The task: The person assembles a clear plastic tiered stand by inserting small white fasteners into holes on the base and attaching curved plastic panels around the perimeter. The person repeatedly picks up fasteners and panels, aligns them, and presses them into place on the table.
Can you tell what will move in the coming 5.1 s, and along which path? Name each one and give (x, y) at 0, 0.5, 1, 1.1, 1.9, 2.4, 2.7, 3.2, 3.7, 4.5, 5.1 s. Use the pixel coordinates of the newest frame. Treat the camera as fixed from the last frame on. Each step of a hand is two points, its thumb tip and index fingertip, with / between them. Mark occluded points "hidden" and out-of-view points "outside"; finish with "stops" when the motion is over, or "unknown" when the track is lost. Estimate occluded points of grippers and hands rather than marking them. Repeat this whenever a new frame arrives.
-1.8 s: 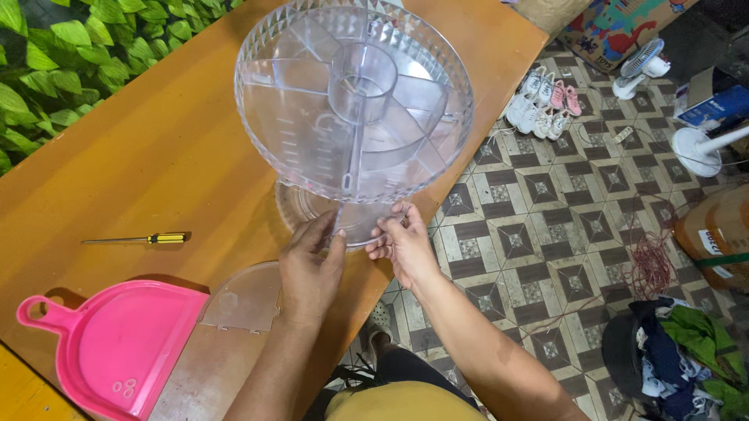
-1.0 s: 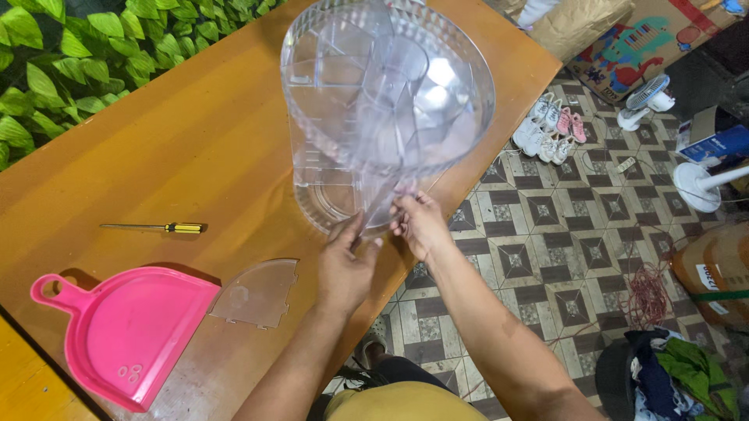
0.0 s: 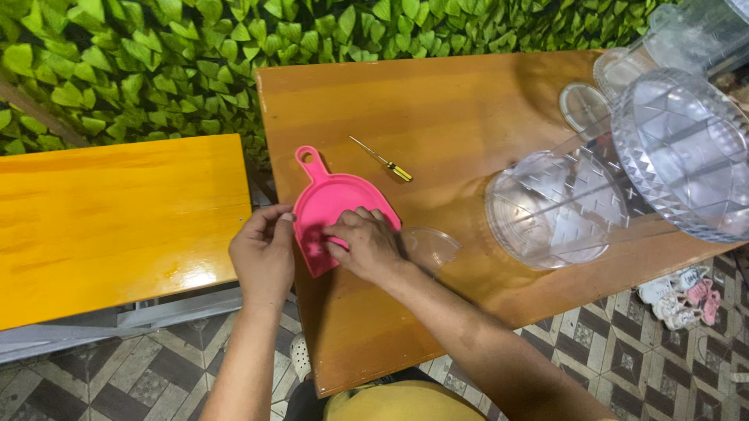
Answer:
clear plastic tiered stand: (626, 181) (626, 181) (626, 181) (626, 181) (599, 203) (601, 202) (604, 202) (607, 202) (625, 186) (625, 186) (615, 193)
clear curved plastic panel: (428, 248) (428, 248) (428, 248) (428, 248) (428, 248) (428, 248) (428, 248) (428, 248) (428, 248) (419, 262) (510, 297)
small white ring fastener: (322, 242) (375, 227) (481, 239) (498, 236) hidden hidden hidden hidden hidden hidden hidden
left hand: (288, 215)/(290, 210) (373, 231)/(375, 224) (496, 238)/(495, 235) (514, 238)/(513, 238) (531, 234)/(532, 228) (535, 234)/(533, 228) (541, 240)/(538, 235) (538, 246)/(542, 245) (380, 220)/(385, 214) (386, 220)/(389, 216) (547, 186)/(547, 183)
right hand: (330, 247)/(326, 234) (380, 224)/(379, 224) (557, 290)/(540, 297) (606, 304)/(586, 308) (574, 261)/(597, 247) (577, 257)/(598, 243) (579, 254)/(601, 242) (581, 261)/(604, 249) (442, 265)/(438, 259) (445, 249)/(447, 244) (524, 301)/(526, 298)

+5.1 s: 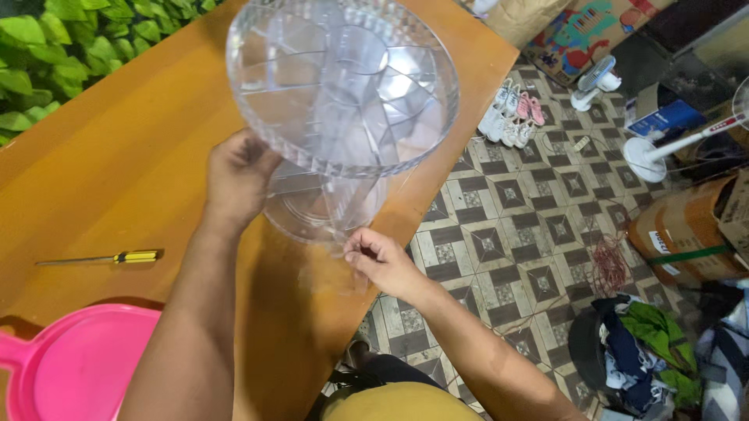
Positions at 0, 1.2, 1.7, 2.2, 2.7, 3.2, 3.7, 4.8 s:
clear plastic tiered stand: (337, 123) (330, 135) (332, 132) (325, 129) (323, 128) (328, 117) stops
small white ring fastener: outside outside outside outside outside (80, 410) (78, 393) (303, 197)
left hand: (286, 151)/(285, 147) (317, 236)/(312, 218) (329, 238)/(317, 224) (327, 242)/(319, 228) (334, 247)/(324, 225) (149, 303)/(136, 286) (9, 413)/(3, 400) (301, 198)/(299, 198)
right hand: (351, 258)/(350, 255) (364, 211)/(366, 205) (369, 206)/(377, 201) (360, 197)/(368, 192) (356, 190)/(358, 189) (197, 302)/(201, 301) (103, 385)/(96, 377) (398, 193)/(420, 176)

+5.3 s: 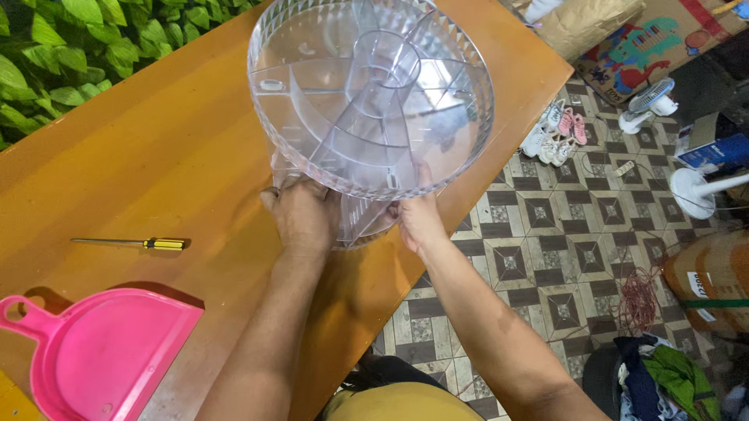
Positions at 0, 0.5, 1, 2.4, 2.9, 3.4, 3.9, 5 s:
small white ring fastener: (103, 412) (103, 412) (103, 412) (55, 407) (159, 320) (310, 234) hidden hidden
left hand: (339, 187)/(334, 188) (337, 199)/(334, 195) (341, 210)/(341, 204) (39, 390)/(40, 378) (215, 298)/(216, 290) (315, 228)/(313, 225) (338, 218)/(333, 213) (351, 248)/(348, 238)
right hand: (391, 184)/(405, 155) (388, 181)/(401, 156) (389, 182)/(407, 156) (140, 358)/(127, 352) (239, 274)/(234, 271) (415, 215)/(431, 202) (389, 199)/(390, 181) (391, 191)/(405, 167)

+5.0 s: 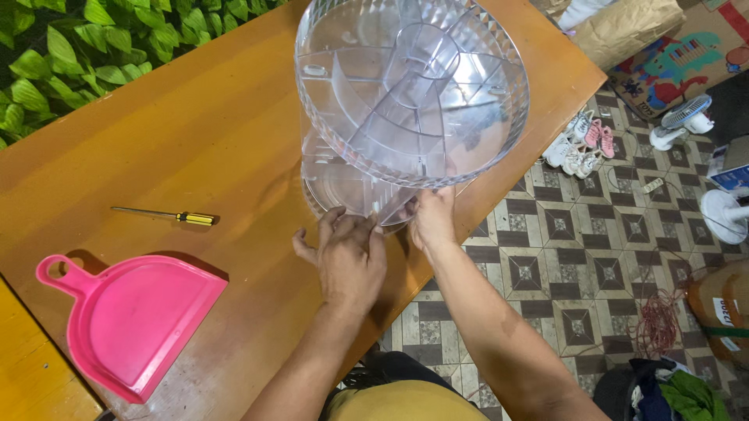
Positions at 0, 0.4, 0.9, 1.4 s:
clear plastic tiered stand: (398, 123) (403, 116) (342, 113) (3, 305)
left hand: (376, 230)/(374, 220) (395, 216)/(385, 180) (320, 229)/(317, 230) (86, 408)/(57, 407)
right hand: (418, 180)/(434, 157) (441, 167)/(442, 143) (396, 172)/(394, 150) (213, 266)/(191, 256)

